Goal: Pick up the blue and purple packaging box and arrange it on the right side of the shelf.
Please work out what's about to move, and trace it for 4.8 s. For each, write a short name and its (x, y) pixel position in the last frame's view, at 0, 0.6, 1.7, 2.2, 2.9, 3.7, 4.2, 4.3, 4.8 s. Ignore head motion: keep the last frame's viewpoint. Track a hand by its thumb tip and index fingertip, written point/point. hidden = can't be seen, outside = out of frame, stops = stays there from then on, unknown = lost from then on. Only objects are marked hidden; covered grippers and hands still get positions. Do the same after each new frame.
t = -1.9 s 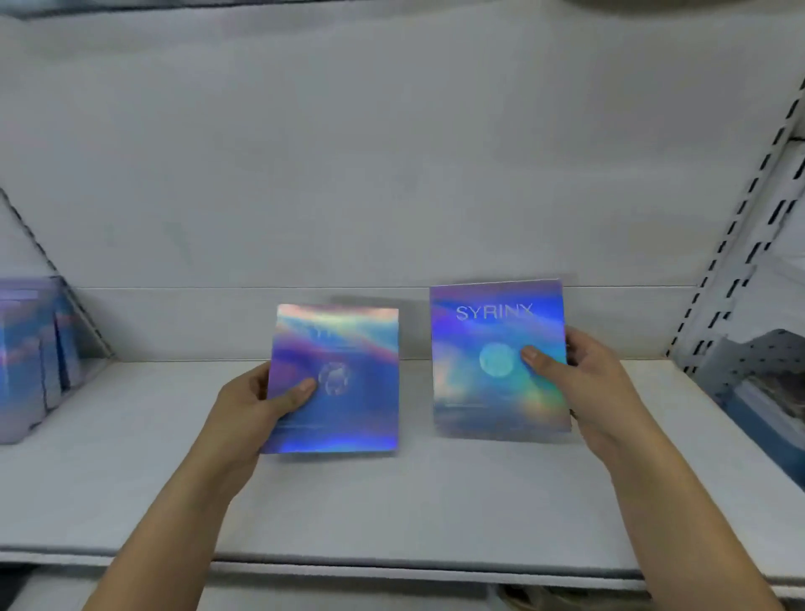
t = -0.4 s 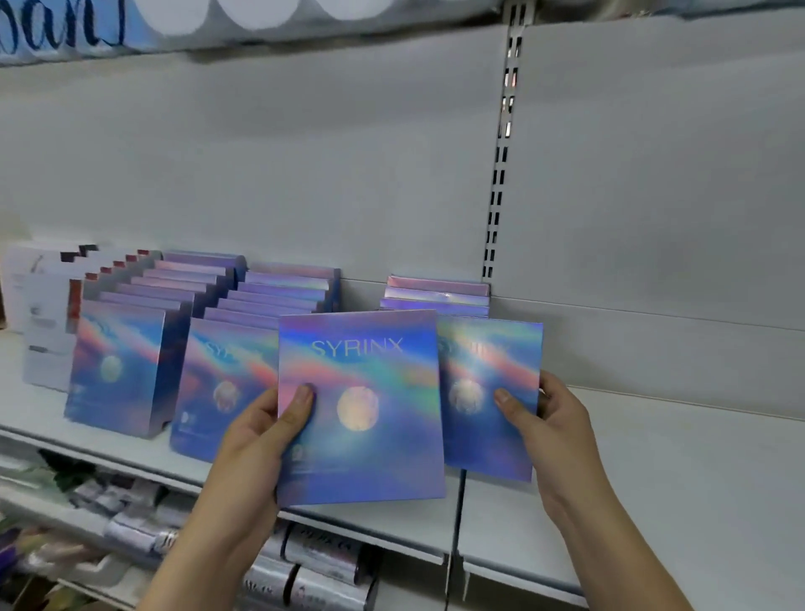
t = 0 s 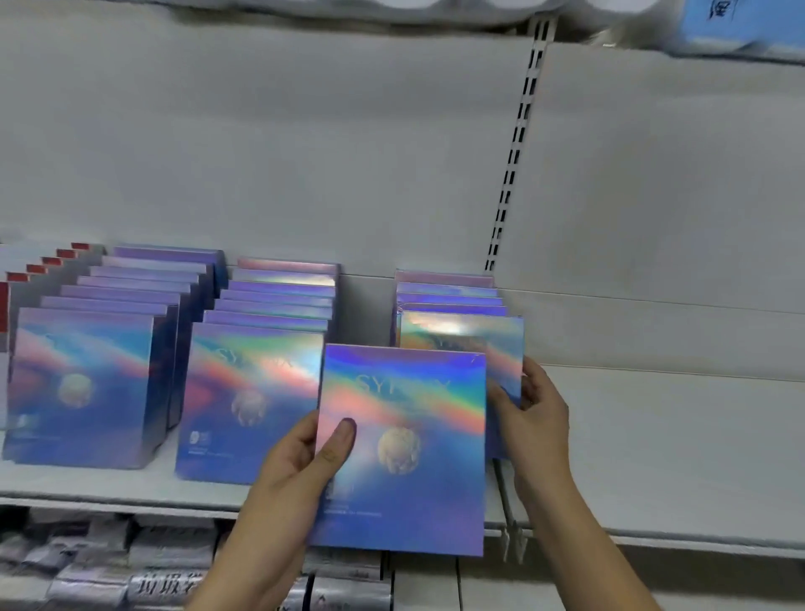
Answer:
blue and purple holographic SYRINX box: (400, 450) (430, 447) (445, 399) (444, 398) (447, 397) (444, 395) (461, 397) stops
blue and purple holographic SYRINX box: (463, 343) (452, 319) stops
left hand: (350, 432)/(369, 411) (388, 438)/(399, 420) (446, 372)/(426, 343) (442, 358)/(429, 346) (438, 361)/(424, 346) (448, 362)/(419, 341) (212, 404)/(174, 364) (201, 416)/(173, 366) (230, 373)/(221, 342)
right hand: (484, 376)/(499, 352) (522, 416)/(513, 406) (467, 390)/(481, 361) (455, 377)/(462, 354) (466, 371)/(475, 354) (472, 365)/(488, 340) (285, 464)/(349, 361) (262, 435)/(340, 361) (276, 391)/(301, 354)

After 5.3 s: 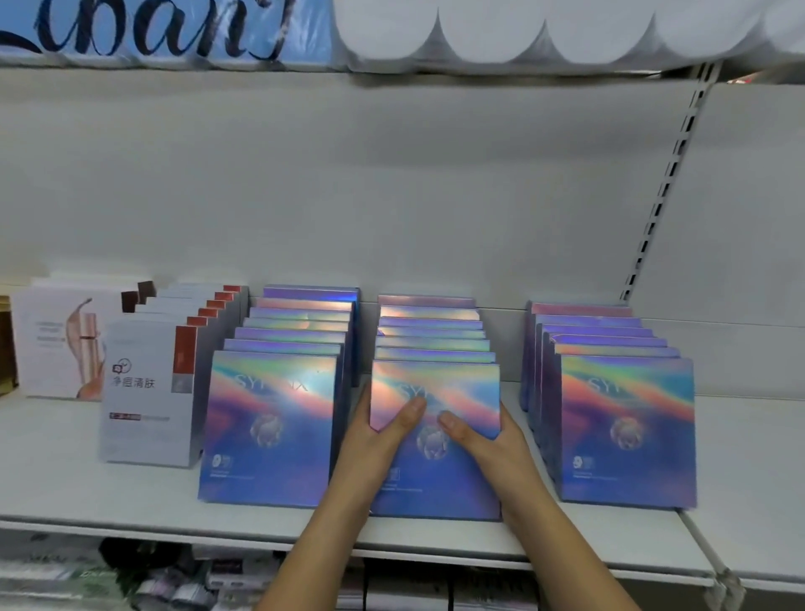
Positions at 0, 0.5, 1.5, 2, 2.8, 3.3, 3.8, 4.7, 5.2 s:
left hand: (421, 405)/(413, 381) (420, 390)/(404, 366) (210, 451)/(183, 415) (244, 413)/(242, 385) (231, 409)/(181, 345) (66, 373)/(47, 328) (147, 373)/(152, 349) outside (15, 352)/(9, 323)
right hand: (441, 418)/(452, 388) (449, 403)/(452, 383) (276, 478)/(318, 406) (270, 437)/(336, 388) (272, 406)/(333, 344) (101, 418)/(138, 356) (138, 380)/(185, 356) outside/(11, 301) (7, 357)/(90, 322)

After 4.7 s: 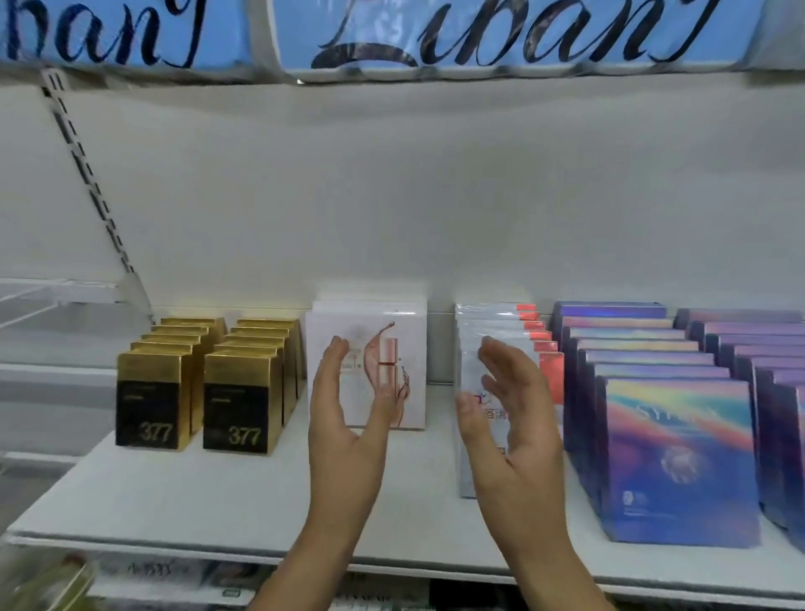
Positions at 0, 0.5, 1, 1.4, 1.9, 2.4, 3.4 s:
left hand: (390, 383)/(346, 335) (335, 383)/(311, 351) (326, 362)/(320, 345) (330, 367)/(311, 344) (184, 392)/(163, 356) (210, 369)/(219, 354) (63, 371)/(94, 342)
right hand: (456, 393)/(492, 340) (358, 391)/(412, 349) (396, 373)/(404, 361) (398, 383)/(417, 365) (206, 409)/(238, 364) (238, 398)/(248, 367) (115, 411)/(157, 349)

